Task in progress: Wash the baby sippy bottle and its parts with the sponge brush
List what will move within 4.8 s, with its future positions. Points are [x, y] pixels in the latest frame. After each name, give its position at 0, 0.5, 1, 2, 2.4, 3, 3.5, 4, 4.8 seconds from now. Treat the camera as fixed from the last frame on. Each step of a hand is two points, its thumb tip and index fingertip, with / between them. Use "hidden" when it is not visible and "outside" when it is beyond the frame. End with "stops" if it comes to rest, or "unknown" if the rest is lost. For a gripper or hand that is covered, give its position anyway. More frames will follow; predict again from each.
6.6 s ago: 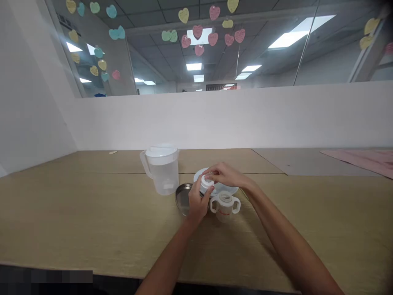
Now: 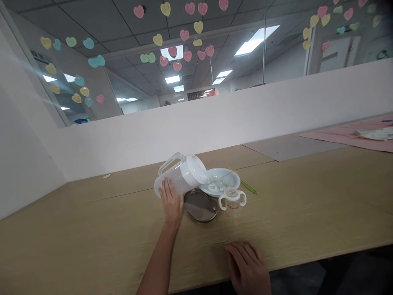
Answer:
translucent lidded pitcher: [181, 176] [180, 177] [184, 172] [164, 178] [163, 180] stops
small steel dish: [201, 206] [201, 206] [201, 206] [196, 200] [195, 196] stops
yellow sponge brush with green handle: [246, 184] [246, 184] [246, 184] [246, 184] [246, 184] [239, 179] [239, 177] [240, 175] [230, 164]
left hand: [182, 192]/[171, 179] [180, 191]/[172, 179] [187, 190]/[166, 179] [176, 189]/[152, 187] [175, 189]/[151, 188] [185, 187]/[172, 176] [214, 179]/[215, 179] [215, 180]/[215, 178] [213, 163]/[215, 165]
right hand: [235, 257]/[227, 249] [238, 273]/[230, 266] [238, 273]/[230, 265] [206, 214]/[208, 213] [214, 180]/[213, 180] [242, 182]/[244, 182] [241, 182]/[243, 187] [243, 180]/[245, 183] [238, 173]/[234, 171]

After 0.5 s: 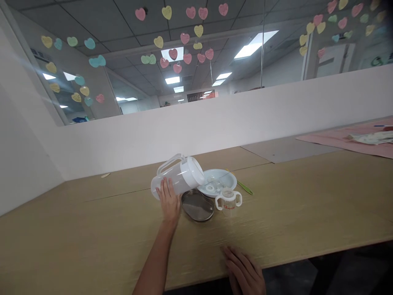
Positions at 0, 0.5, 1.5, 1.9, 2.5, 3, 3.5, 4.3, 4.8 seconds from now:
translucent lidded pitcher: [178, 178] [182, 172] [162, 178] [162, 181] stops
small steel dish: [198, 206] [198, 206] [194, 201] [192, 196] stops
yellow sponge brush with green handle: [243, 186] [243, 186] [243, 186] [243, 186] [236, 180] [236, 178] [237, 176] [227, 165] [229, 165]
left hand: [178, 191]/[170, 179] [185, 191]/[164, 180] [174, 189]/[150, 187] [173, 190]/[150, 188] [183, 187]/[170, 177] [212, 180]/[212, 180] [212, 181]/[212, 179] [211, 164]/[212, 166] [214, 162]/[215, 168]
right hand: [232, 271]/[224, 264] [232, 271]/[225, 264] [203, 214]/[205, 213] [211, 181]/[210, 181] [239, 183]/[240, 183] [238, 183]/[240, 188] [240, 181]/[242, 184] [235, 175]/[231, 173] [236, 175]/[231, 174]

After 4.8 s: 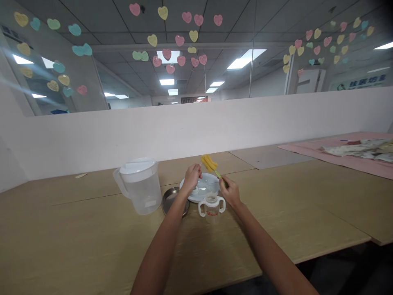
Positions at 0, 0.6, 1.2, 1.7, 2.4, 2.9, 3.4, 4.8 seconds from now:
yellow sponge brush with green handle: [214, 170] [217, 168] [210, 177] [213, 175] [213, 174] [213, 173] [214, 176] [218, 173]
weighted bottle straw: [198, 176] [194, 163] [192, 160] [175, 198] [170, 202] stops
clear bottle cap: hidden hidden hidden hidden hidden [204, 185] hidden [208, 165]
left hand: [199, 166]/[200, 172] [197, 158]/[198, 160] [190, 155]/[193, 153] [177, 189]/[178, 187] [201, 186]/[200, 189] [205, 192]/[205, 185] unknown
right hand: [221, 181]/[217, 180] [224, 180]/[221, 180] [221, 185]/[218, 184] [223, 182]/[220, 183] [222, 181]/[220, 181] [223, 181]/[221, 181] [223, 184]/[220, 183] [225, 181]/[224, 188]

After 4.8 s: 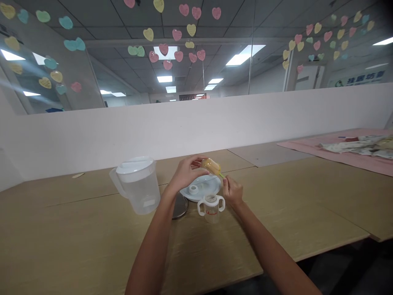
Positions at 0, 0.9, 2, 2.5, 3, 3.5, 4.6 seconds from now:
clear bottle cap: [207, 164] [172, 195] [175, 194] [175, 194] [175, 194] hidden hidden
clear silicone nipple: hidden hidden hidden hidden [205, 189] [197, 161] [180, 205]
left hand: [209, 172]/[209, 159] [174, 194]/[174, 188] [207, 190]/[206, 191] [199, 195]/[200, 194] [205, 193]/[207, 191] [198, 163]/[196, 161] [187, 188]/[188, 190]

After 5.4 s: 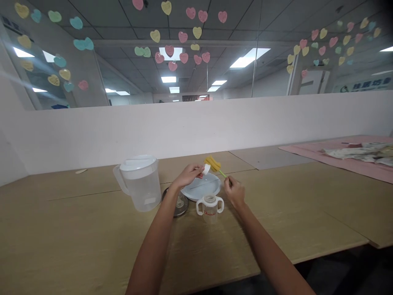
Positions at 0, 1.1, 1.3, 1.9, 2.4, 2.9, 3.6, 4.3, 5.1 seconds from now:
yellow sponge brush with green handle: [218, 170] [215, 175] [213, 176] [217, 171] [217, 169] [222, 165] [211, 174] [212, 182] [224, 183]
two-handled sippy bottle: [210, 207] [210, 207] [210, 207] [210, 207] [210, 207] [209, 189] [189, 168] [199, 178] [202, 179]
white bottle collar ring: [206, 169] [203, 167] [198, 166] [177, 199] [180, 203] stops
left hand: [206, 167]/[206, 172] [205, 166]/[205, 164] [200, 168]/[199, 161] [181, 199]/[178, 195] [195, 201]/[199, 186] [213, 194]/[210, 178] [193, 173]/[197, 164] [202, 176]/[207, 177] [209, 174]/[198, 157]
right hand: [227, 180]/[225, 185] [223, 182]/[223, 187] [222, 182]/[223, 187] [226, 180]/[226, 186] [227, 179]/[226, 185] [231, 180]/[228, 176] [226, 184]/[221, 179] [219, 186]/[216, 183] [231, 188]/[229, 187]

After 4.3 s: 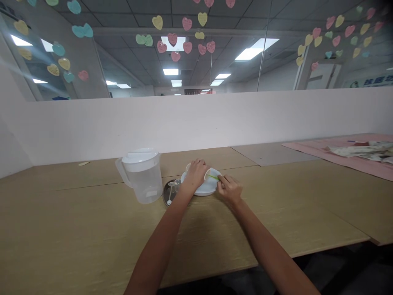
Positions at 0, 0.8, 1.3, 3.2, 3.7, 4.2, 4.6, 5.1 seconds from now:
yellow sponge brush with green handle: [214, 177] [225, 178] hidden [229, 187] stops
two-handled sippy bottle: [200, 172] [204, 174] [222, 204] [212, 204] stops
weighted bottle straw: [170, 193] [170, 193] [170, 193] [193, 169] [196, 169] [198, 170] [198, 170] [202, 169]
left hand: [204, 171]/[209, 172] [212, 169]/[201, 151] [229, 207]/[233, 192] [194, 166]/[195, 166] [195, 167]/[198, 166] [198, 169]/[200, 167] stops
right hand: [221, 181]/[217, 178] [232, 183]/[231, 182] [227, 184]/[227, 186] [236, 171]/[238, 170] [234, 171]/[236, 171] stops

